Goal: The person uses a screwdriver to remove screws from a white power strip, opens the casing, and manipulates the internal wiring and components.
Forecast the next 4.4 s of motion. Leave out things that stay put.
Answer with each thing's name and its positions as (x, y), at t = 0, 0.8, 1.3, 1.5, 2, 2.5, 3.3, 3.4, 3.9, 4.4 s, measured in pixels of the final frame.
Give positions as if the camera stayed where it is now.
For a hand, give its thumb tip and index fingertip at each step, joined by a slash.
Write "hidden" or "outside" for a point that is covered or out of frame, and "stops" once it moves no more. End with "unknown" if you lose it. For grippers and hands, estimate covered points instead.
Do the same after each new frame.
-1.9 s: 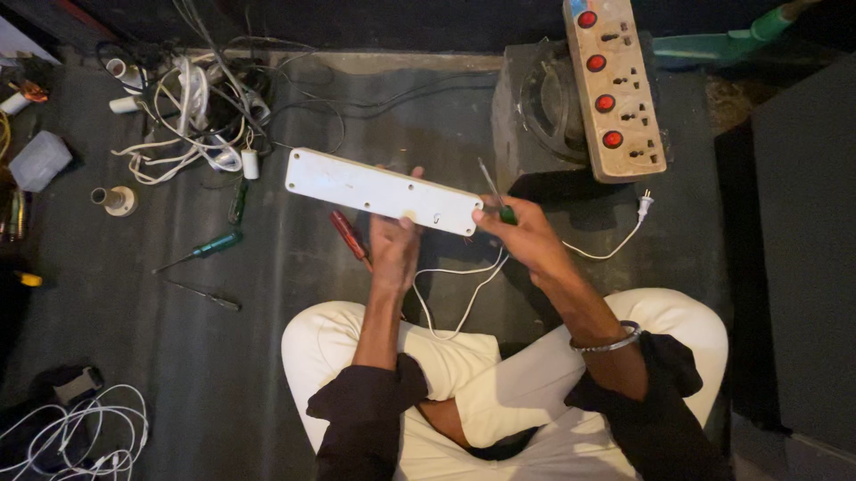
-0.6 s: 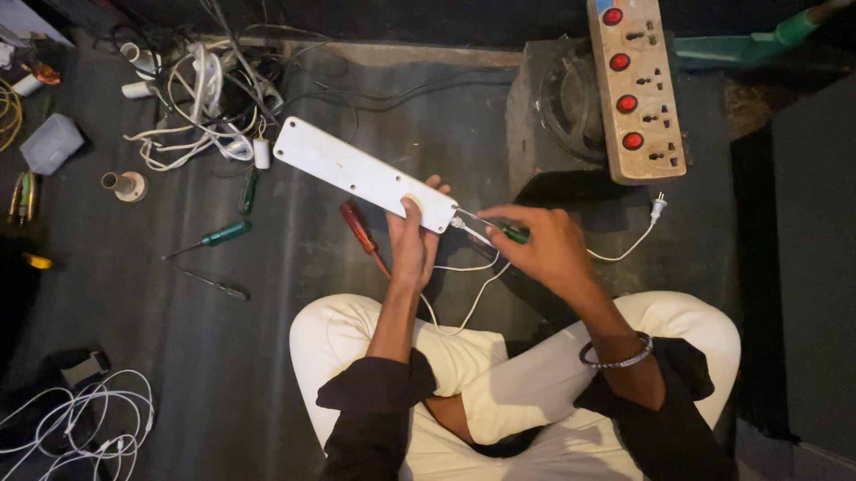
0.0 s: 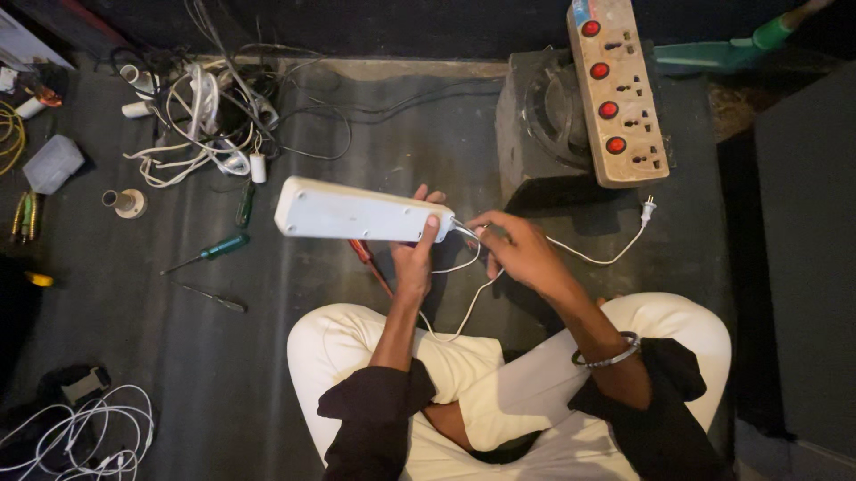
white power strip with cord: (368, 214) (379, 226) (369, 238) (360, 243) (373, 229) (387, 226) (382, 239) (380, 241) (374, 237) (410, 248)
green-handled screwdriver: (481, 239) (484, 234) (474, 232) (476, 240) (478, 227) (483, 223) (492, 219) (490, 221) (486, 217) (503, 211)
left hand: (436, 217)/(421, 189) (444, 223)/(430, 197) (435, 217)/(420, 191) (428, 216)/(411, 191) (437, 216)/(423, 190) (450, 220)/(436, 192) (436, 218)/(427, 203) (436, 220)/(429, 200) (429, 216)/(429, 205) (449, 223)/(447, 213)
right hand: (476, 232)/(469, 228) (473, 232)/(471, 218) (476, 235)/(457, 224) (481, 235)/(461, 228) (477, 235)/(479, 215) (482, 224)/(501, 229) (487, 215)/(489, 231) (481, 219)/(494, 223) (477, 222)/(488, 212) (478, 224)/(494, 193)

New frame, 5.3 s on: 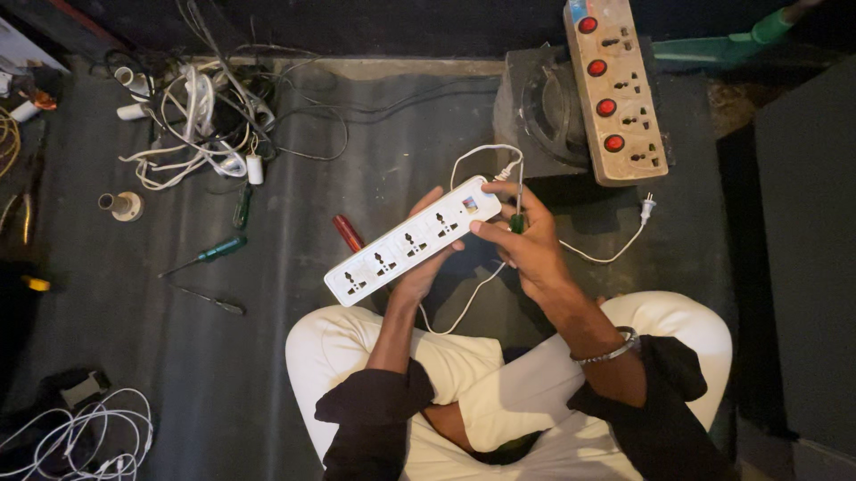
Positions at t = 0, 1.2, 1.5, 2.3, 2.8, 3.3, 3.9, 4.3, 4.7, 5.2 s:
white power strip with cord: (412, 240) (381, 223) (368, 208) (374, 216) (380, 215) (374, 218) (363, 228) stops
green-handled screwdriver: (519, 203) (494, 210) (480, 219) (485, 229) (489, 228) (485, 225) (478, 215) stops
left hand: (467, 244)/(436, 192) (444, 223)/(439, 211) (435, 214)/(427, 206) (446, 222)/(436, 213) (443, 225)/(434, 217) (435, 219)/(425, 209) (424, 217)/(407, 208) stops
right hand: (475, 229)/(485, 189) (480, 219)/(490, 180) (484, 238)/(476, 202) (488, 227)/(471, 217) (479, 232)/(477, 213) (485, 224)/(477, 228) (473, 223)/(486, 203) (478, 223)/(484, 210) (474, 213)/(481, 216) (475, 225)/(481, 203)

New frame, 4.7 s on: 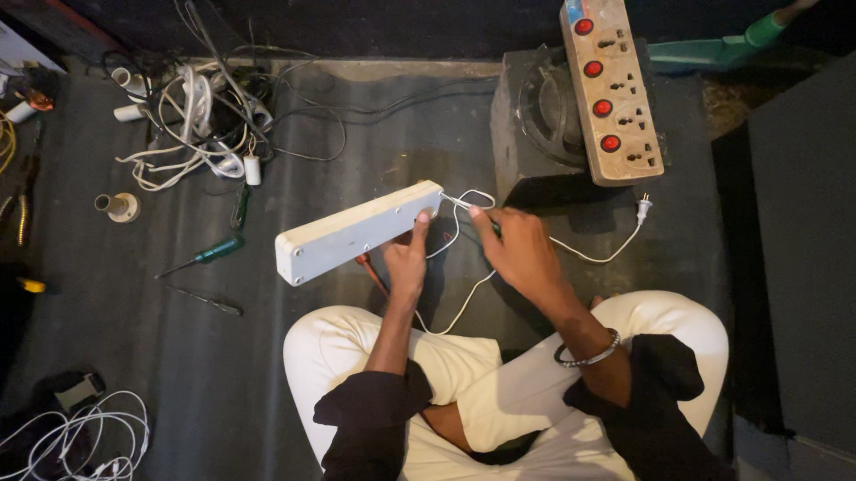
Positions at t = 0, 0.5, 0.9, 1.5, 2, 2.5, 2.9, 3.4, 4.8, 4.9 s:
right hand: (472, 210)/(479, 213) (473, 223)/(479, 200) (470, 224)/(482, 205) (475, 223)/(477, 203) (473, 215)/(481, 207) (476, 211)/(486, 207) (470, 222)/(484, 203) (473, 218)/(481, 196) (476, 214)/(488, 205) (478, 218)/(484, 202)

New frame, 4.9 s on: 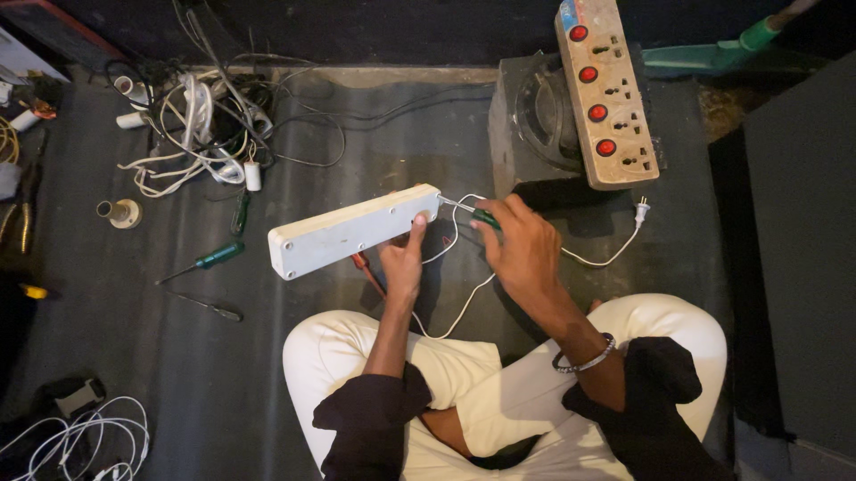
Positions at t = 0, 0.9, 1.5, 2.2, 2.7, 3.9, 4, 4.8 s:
green-handled screwdriver: (472, 211) (474, 209) (472, 209) (473, 209) (471, 223) (468, 235) stops
left hand: (421, 220)/(401, 201) (420, 221)/(409, 208) (418, 220)/(406, 208) (410, 217)/(398, 207) (409, 215)/(407, 208) (429, 223)/(416, 213) (431, 223)/(421, 214) (425, 220)/(410, 213)
right hand: (475, 224)/(481, 208) (478, 216)/(486, 205) (477, 216)/(483, 207) (482, 220)/(490, 207) (474, 231)/(481, 218) (461, 240)/(460, 228) (461, 243)/(455, 234) (464, 239)/(454, 221)

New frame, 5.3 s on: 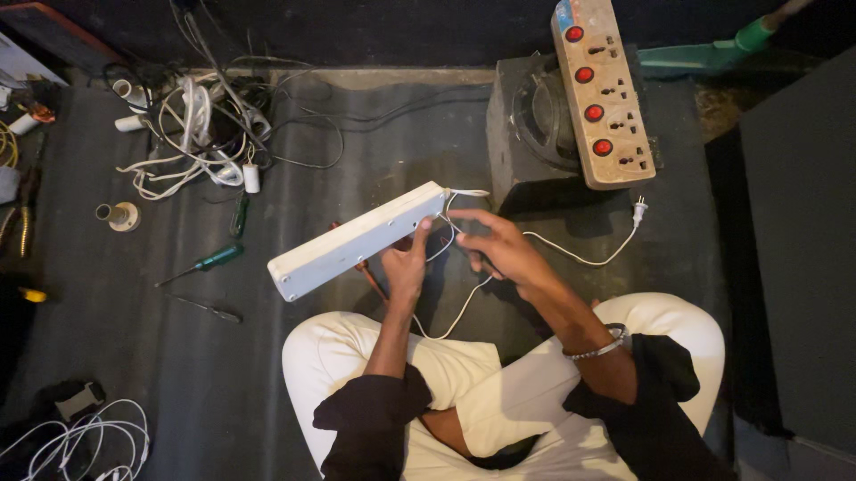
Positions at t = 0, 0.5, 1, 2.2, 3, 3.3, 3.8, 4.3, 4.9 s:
white power strip with cord: (358, 239) (369, 240) (358, 247) (365, 245) (372, 253) (370, 257) (373, 259) (357, 250) (360, 252)
right hand: (461, 239)/(450, 218) (464, 250)/(459, 224) (472, 232)/(450, 217) (464, 238)/(450, 223) (462, 245)/(462, 243) (478, 257)/(463, 226) (465, 239)/(467, 241) (451, 240)/(465, 241) (459, 237)/(475, 242)

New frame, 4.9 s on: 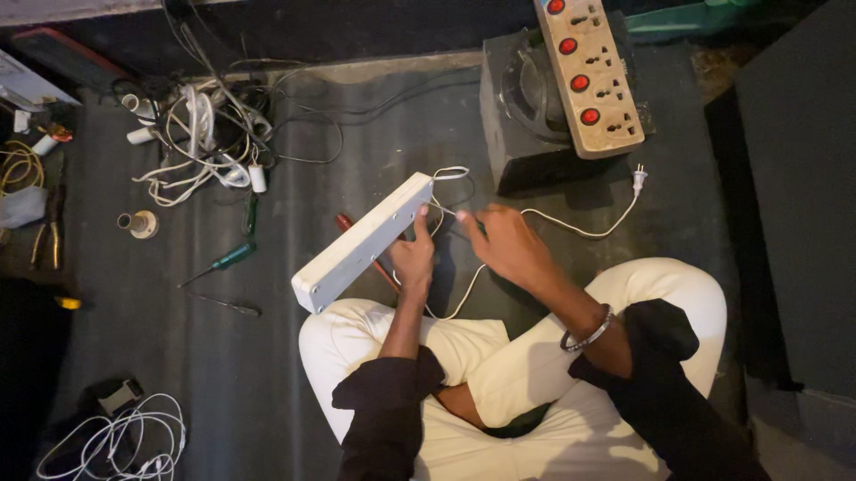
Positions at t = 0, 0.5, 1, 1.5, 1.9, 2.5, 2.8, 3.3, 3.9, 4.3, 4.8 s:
white power strip with cord: (364, 242) (358, 240) (355, 240) (354, 241) (355, 243) (352, 238) (357, 240) (348, 237) stops
left hand: (423, 210)/(410, 205) (421, 209)/(363, 207) (418, 211)/(397, 206) stops
right hand: (458, 218)/(475, 222) (470, 236)/(458, 211) (456, 229)/(464, 215) (459, 218)/(466, 210) (457, 219)/(474, 216) (446, 235)/(458, 204) (457, 226)/(464, 210) (456, 219)/(473, 221) (455, 223)/(465, 216) (462, 218)/(481, 229) (451, 226)/(467, 205)

